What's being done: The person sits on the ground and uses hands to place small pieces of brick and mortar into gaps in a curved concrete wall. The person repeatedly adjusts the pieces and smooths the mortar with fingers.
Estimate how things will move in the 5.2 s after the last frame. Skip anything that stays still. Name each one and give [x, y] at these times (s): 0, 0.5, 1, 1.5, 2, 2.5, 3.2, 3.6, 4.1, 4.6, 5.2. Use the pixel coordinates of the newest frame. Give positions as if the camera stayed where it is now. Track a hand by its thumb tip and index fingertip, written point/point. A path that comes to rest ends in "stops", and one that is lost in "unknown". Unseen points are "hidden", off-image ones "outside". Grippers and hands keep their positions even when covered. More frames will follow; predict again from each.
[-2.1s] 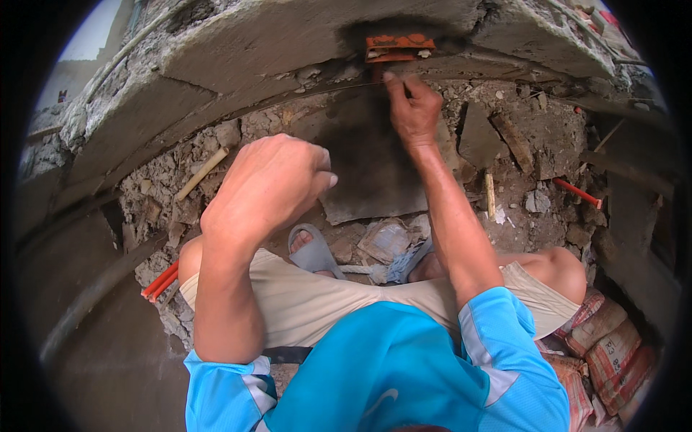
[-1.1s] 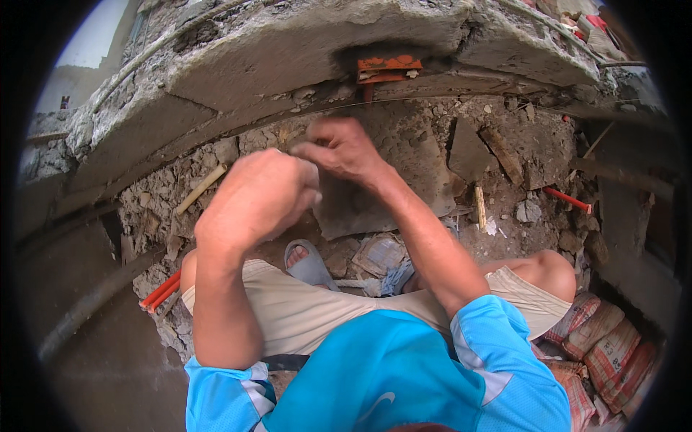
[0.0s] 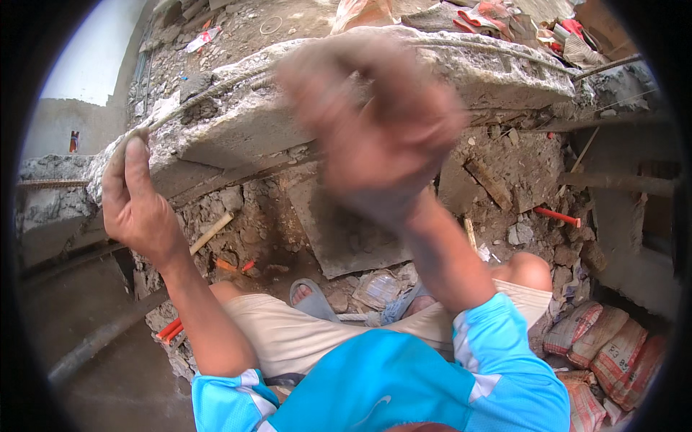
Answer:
left hand: [134, 148]/[134, 131] [180, 56]/[168, 61] [210, 76]/[192, 89] [206, 79]/[195, 96] [206, 80]/[195, 102] [209, 79]/[195, 106] [201, 87]/[189, 111] [202, 89]/[194, 109] [204, 90]/[195, 108] [207, 80]/[197, 101] [204, 80]/[193, 104]
right hand: [282, 82]/[286, 55] [426, 13]/[439, 12] [413, 38]/[437, 46] [412, 40]/[436, 48] [411, 42]/[433, 50] [414, 41]/[436, 52] [409, 45]/[431, 54] [412, 45]/[432, 57] [417, 43]/[437, 53] [424, 33]/[441, 46] [421, 29]/[435, 39]

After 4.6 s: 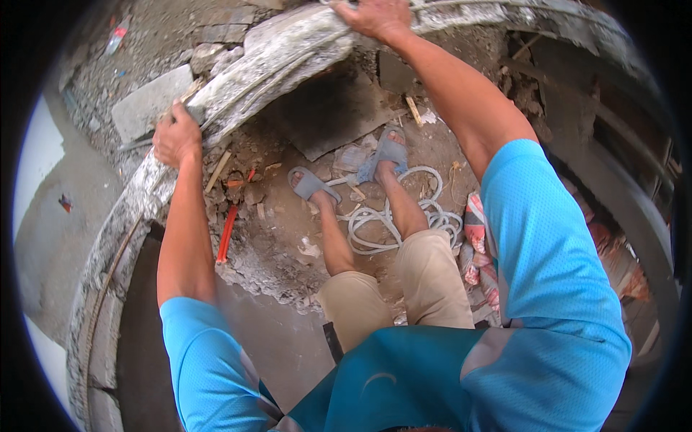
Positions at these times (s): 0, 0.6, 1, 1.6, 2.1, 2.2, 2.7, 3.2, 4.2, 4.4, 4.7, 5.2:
left hand: [178, 100]/[173, 111] [176, 102]/[172, 116] [178, 102]/[171, 113] [173, 102]/[162, 118] [166, 108]/[157, 122] [167, 107]/[158, 121] [171, 107]/[162, 121] [172, 105]/[161, 120] [169, 97]/[164, 104] [161, 105]/[154, 107] [162, 106]/[144, 109] [145, 105]/[134, 112]
right hand: [338, 3]/[356, 2] [334, 3]/outside [338, 3]/[354, 5] [356, 131]/[358, 136] [334, 58]/[332, 64] [332, 60]/[330, 64] [344, 141]/[347, 144] [327, 121]/[329, 109] [344, 154]/[348, 149] [345, 138]/[351, 133] [343, 117]/[349, 114] [306, 104]/[311, 103]

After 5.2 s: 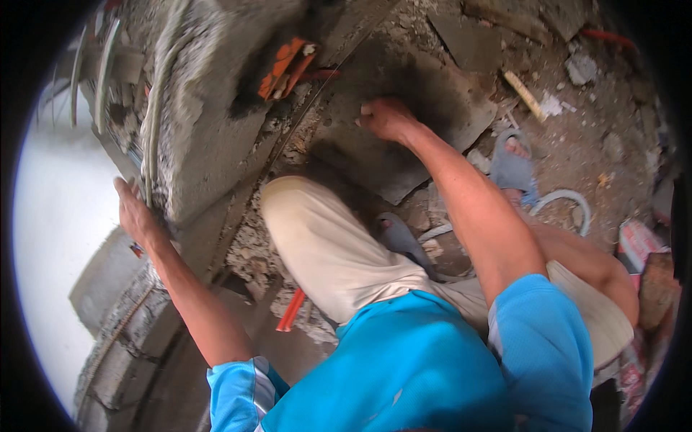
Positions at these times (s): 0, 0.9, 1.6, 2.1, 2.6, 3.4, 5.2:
small lump of gray mortar: hidden hidden hidden hidden hidden [106, 221] [356, 136]
left hand: [117, 179]/[132, 181] [119, 194]/[122, 190] [123, 188]/[124, 187] [122, 191]/[126, 188] [123, 190]/[126, 186] [108, 208]/[107, 206] [341, 139]/[345, 126]
right hand: [359, 122]/[369, 119] [417, 147]/[420, 151] [402, 78]/[402, 64] [373, 114]/[376, 100] [385, 112]/[374, 100] [380, 106]/[378, 97] [373, 120]/[367, 105]

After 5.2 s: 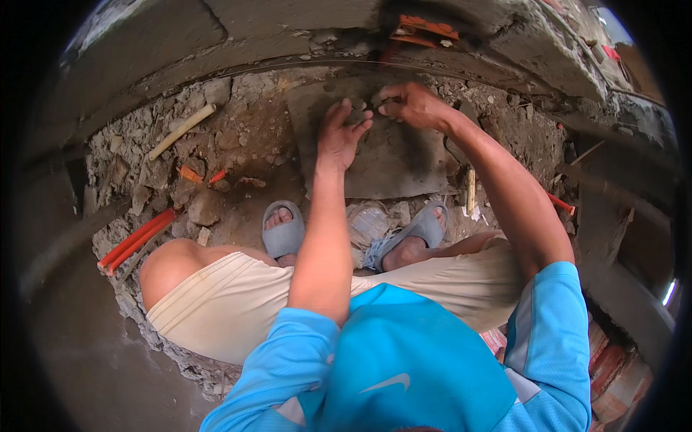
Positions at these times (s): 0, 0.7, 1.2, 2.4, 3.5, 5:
small lump of gray mortar: [355, 111] [320, 126] [323, 132] [352, 97] [371, 47] hidden
left hand: [345, 102]/[353, 98] [300, 105]/[319, 115] [299, 109]/[316, 124] [364, 97]/[350, 90] [384, 40]/[376, 37] [377, 35]/[378, 36]
right hand: [384, 114]/[382, 102] [402, 112]/[406, 103] [369, 139]/[369, 127] [378, 76]/[379, 83] [443, 161]/[436, 138] [454, 130]/[441, 102]

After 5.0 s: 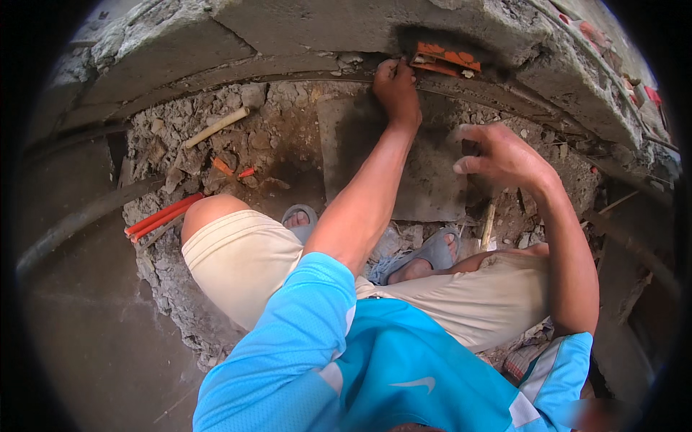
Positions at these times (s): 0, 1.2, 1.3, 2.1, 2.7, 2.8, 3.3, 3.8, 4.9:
left hand: [403, 61]/[405, 62] [408, 65]/[414, 62] [409, 64]/[416, 64] [413, 52]/[415, 71] [405, 106]/[399, 107] [406, 139]/[400, 124] [381, 166]/[380, 145] [383, 125]/[377, 115] [407, 60]/[406, 60]
right hand: [463, 169]/[457, 138] [489, 154]/[489, 129] [492, 150]/[493, 123] [488, 161]/[501, 136] [483, 156]/[495, 155] [475, 147]/[486, 142] [492, 155]/[489, 128] [489, 152]/[489, 129] [500, 155]/[500, 131]

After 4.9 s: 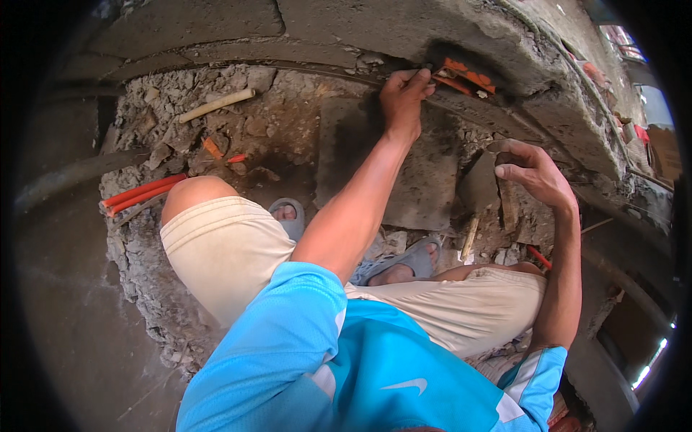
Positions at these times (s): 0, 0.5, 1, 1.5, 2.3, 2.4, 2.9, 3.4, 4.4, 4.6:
left hand: [424, 71]/[422, 71] [428, 67]/[424, 72] [423, 68]/[420, 79] [420, 73]/[415, 81] [419, 72]/[410, 78] [421, 70]/[411, 77] [418, 74]/[408, 78] [426, 81]/[427, 82] [417, 63]/[411, 82] [415, 62]/[410, 80]
right hand: [499, 171]/[498, 150] [452, 154]/[464, 151] [428, 82]/[437, 91] [425, 81]/[435, 89] [428, 82]/[432, 86] [430, 80]/[432, 85] [428, 80]/[431, 89] [445, 91]/[437, 89] [433, 105]/[422, 120] [419, 115]/[413, 130]

